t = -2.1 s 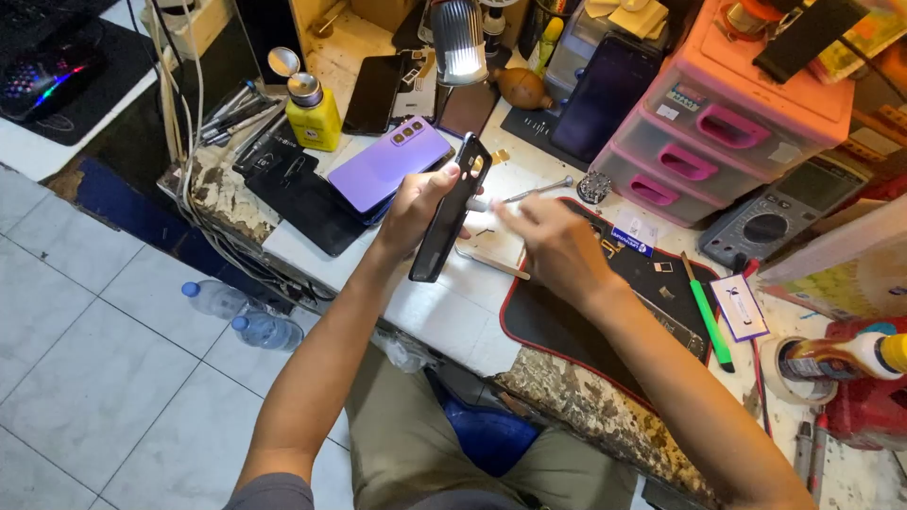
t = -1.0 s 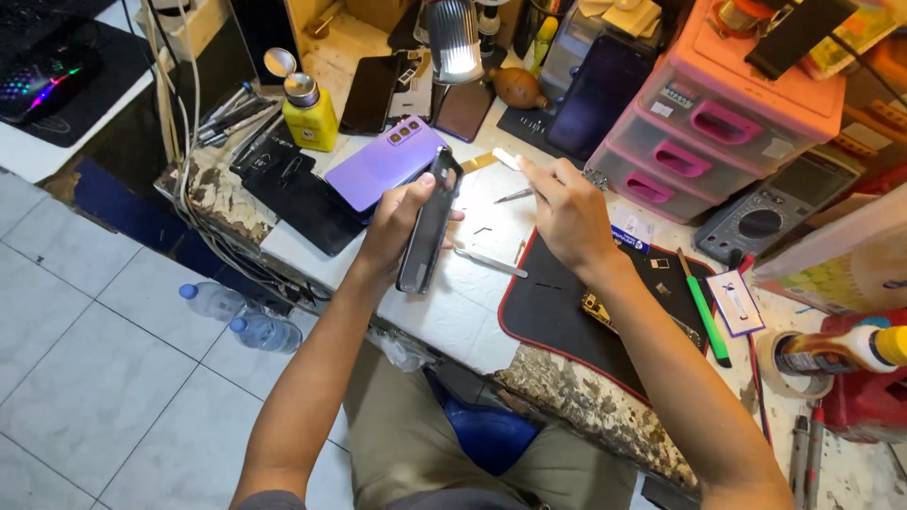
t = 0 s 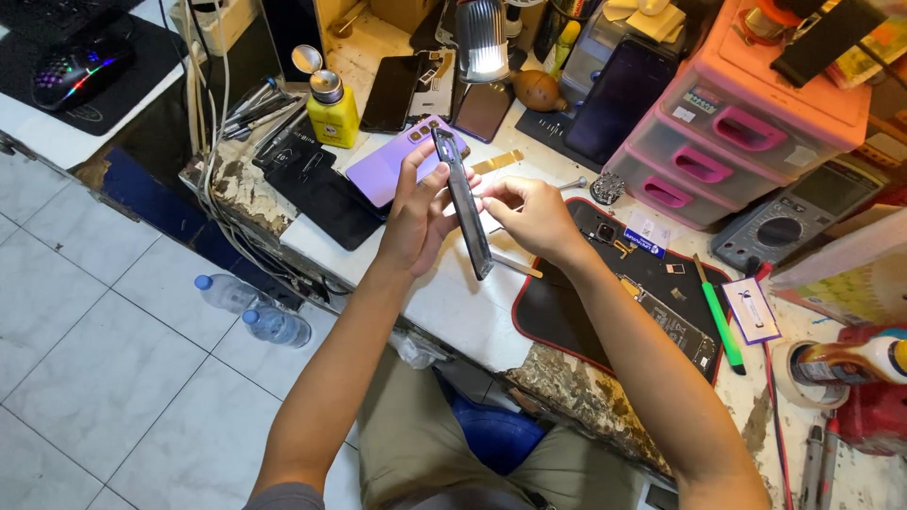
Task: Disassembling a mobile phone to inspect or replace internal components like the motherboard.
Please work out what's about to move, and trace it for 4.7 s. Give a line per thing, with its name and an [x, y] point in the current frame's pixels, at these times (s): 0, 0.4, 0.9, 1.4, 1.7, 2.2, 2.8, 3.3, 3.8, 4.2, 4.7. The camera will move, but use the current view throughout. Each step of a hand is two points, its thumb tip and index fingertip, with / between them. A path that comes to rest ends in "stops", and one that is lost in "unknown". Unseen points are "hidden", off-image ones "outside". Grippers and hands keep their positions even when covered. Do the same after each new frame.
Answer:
black phone back cover: [462, 201] [479, 208] [416, 263] [424, 269] [484, 251] [547, 263] [570, 270] [599, 229] [595, 238] [582, 242] [580, 245]
thin black side button strip: [560, 286] [560, 286] [560, 286] [560, 286] [556, 284] [641, 249] [608, 247] hidden hidden hidden hidden
left hand: [443, 165]/[437, 141] [463, 168]/[449, 143] [417, 226]/[427, 206] [429, 243]/[434, 210] [491, 234]/[488, 199] [551, 253]/[562, 203] [569, 265]/[580, 203] [595, 226]/[621, 159] [611, 206]/[611, 150] [575, 177]/[604, 169] [581, 180]/[604, 180]
right hand: [488, 202]/[479, 198] [491, 204]/[480, 202] [576, 248]/[565, 251] [588, 280]/[580, 275] [565, 281]/[567, 286] [641, 254]/[631, 253] [619, 252]/[615, 250] [629, 210]/[626, 211] [615, 209]/[616, 207] [603, 214]/[606, 215] [587, 221]/[590, 221]

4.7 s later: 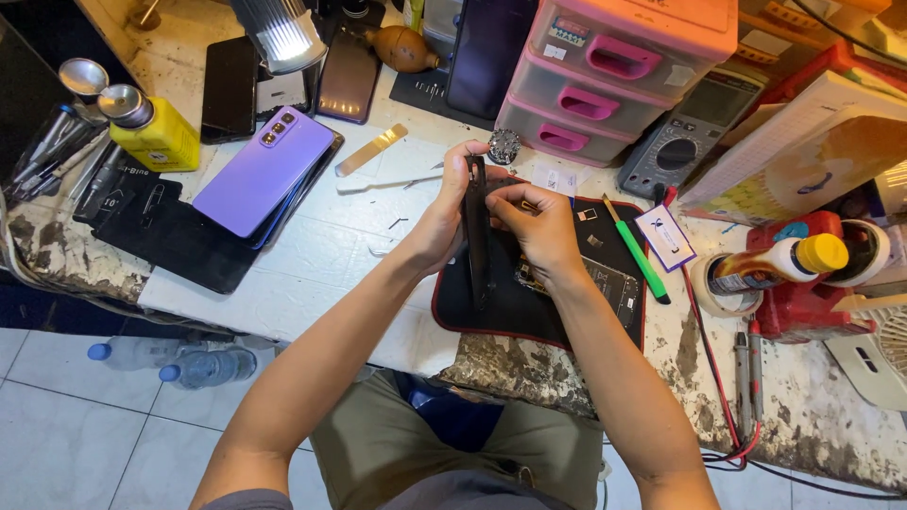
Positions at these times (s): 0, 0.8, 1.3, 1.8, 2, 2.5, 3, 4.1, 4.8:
black phone back cover: [476, 231] [481, 228] [478, 220] [485, 231] [489, 233] [492, 232] [454, 273] [337, 229] [339, 238]
metal tweezers: [406, 256] [406, 256] [406, 256] [406, 256] [406, 256] [406, 256] [406, 256] [406, 256] [402, 215]
left hand: [456, 161]/[486, 151] [443, 158]/[469, 151] [433, 149]/[460, 143] [448, 162]/[467, 155] [461, 168]/[480, 159] [466, 172]/[484, 158] [438, 230]/[442, 177] [321, 247]/[320, 239] [326, 251]/[327, 195]
right hand: [483, 197]/[487, 195] [487, 198]/[494, 192] [514, 187]/[503, 189] [498, 199]/[501, 193] [497, 195]/[500, 193] [500, 190]/[501, 189] [451, 220]/[449, 221] [381, 205]/[380, 197] [410, 225]/[403, 209]

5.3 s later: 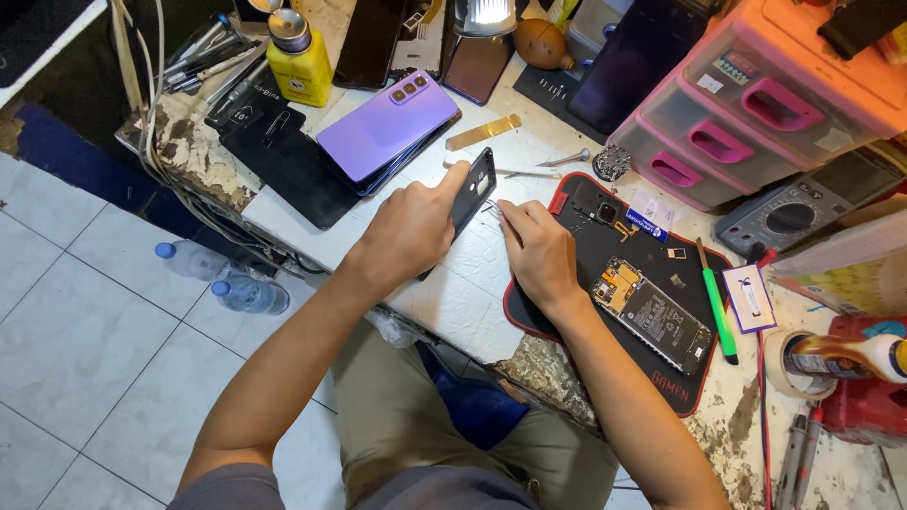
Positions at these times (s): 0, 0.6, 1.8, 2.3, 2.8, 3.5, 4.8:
black phone back cover: [463, 203] [469, 203] [483, 154] stops
metal tweezers: [500, 213] [529, 214] [525, 207] stops
left hand: [441, 219]/[462, 170] [455, 215]/[445, 153] [469, 141]/[453, 59] [474, 148]/[453, 52] [482, 153]/[459, 52] [486, 160]/[465, 60] [483, 159]/[460, 59]
right hand: [503, 218]/[498, 205] [522, 208]/[518, 199] [489, 117]/[483, 103] [484, 110]/[482, 100] [486, 111]/[482, 101] [486, 109]/[480, 101] [483, 104]/[478, 99]

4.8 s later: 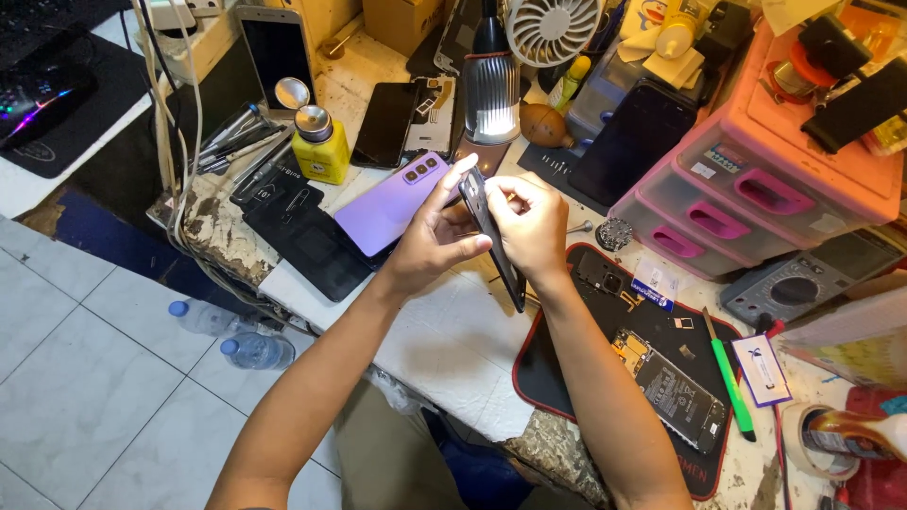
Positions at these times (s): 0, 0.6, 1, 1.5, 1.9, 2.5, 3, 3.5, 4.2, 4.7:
left hand: [492, 244]/[470, 153] [491, 247]/[471, 159] [495, 249]/[475, 162] [495, 248]/[474, 162] [490, 244]/[467, 157] [479, 226]/[451, 144] [483, 230]/[454, 145] [488, 238]/[460, 151] [488, 236]/[457, 150] [481, 231]/[451, 147]

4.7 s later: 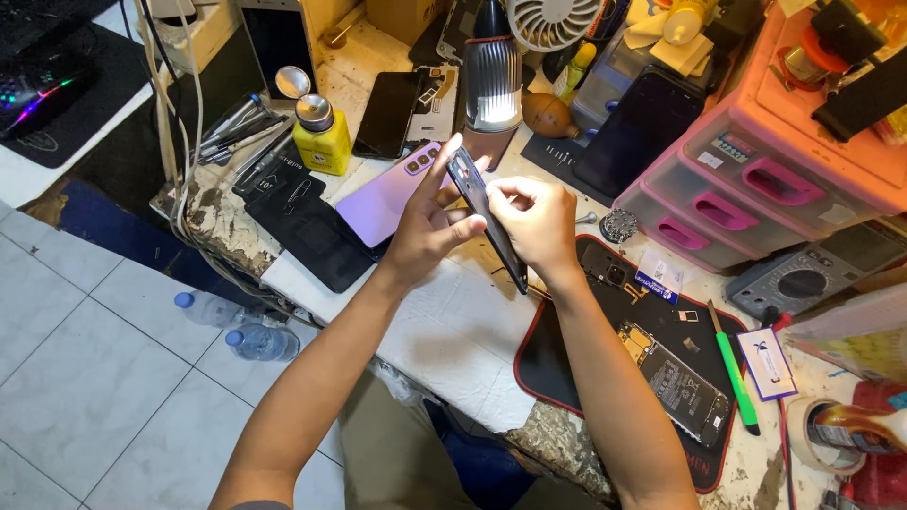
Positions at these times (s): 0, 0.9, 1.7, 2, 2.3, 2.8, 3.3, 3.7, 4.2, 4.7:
left hand: [484, 221]/[453, 136] [468, 201]/[437, 129] [496, 234]/[462, 143] [481, 211]/[446, 131] [483, 214]/[446, 131] [485, 219]/[448, 134] [482, 217]/[446, 134] [483, 222]/[446, 137] [479, 219]/[441, 135] [479, 215]/[443, 132]

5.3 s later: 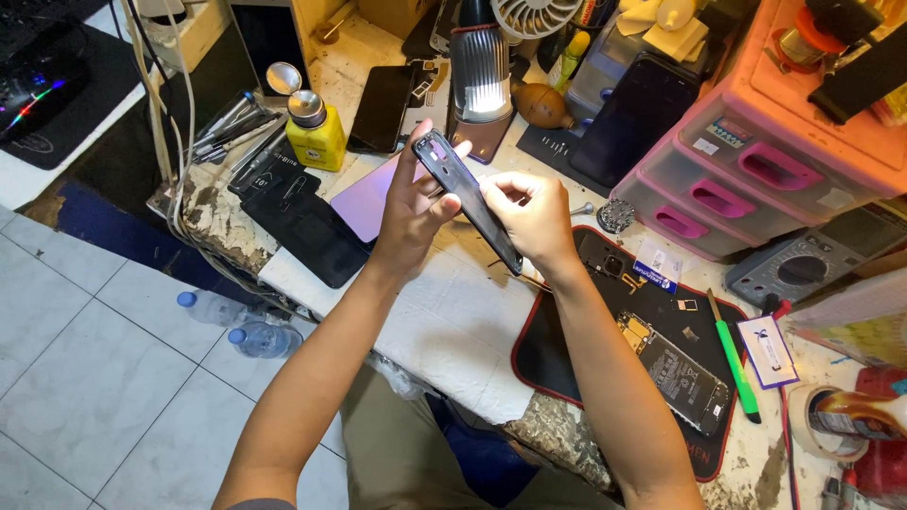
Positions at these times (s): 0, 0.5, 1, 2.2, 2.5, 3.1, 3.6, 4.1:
black phone back cover: [469, 203] [473, 207] [462, 201] [479, 220] [483, 220] [491, 235] stops
left hand: [456, 195]/[422, 119] [466, 203]/[430, 120] [445, 190]/[423, 122] [474, 219]/[448, 143] [476, 220]/[451, 145] [493, 239]/[479, 149] stops
right hand: [484, 187]/[477, 186] [487, 192]/[486, 195] [494, 186]/[490, 187] [489, 188]/[493, 200] [490, 188]/[495, 200] [494, 178]/[497, 177] stops

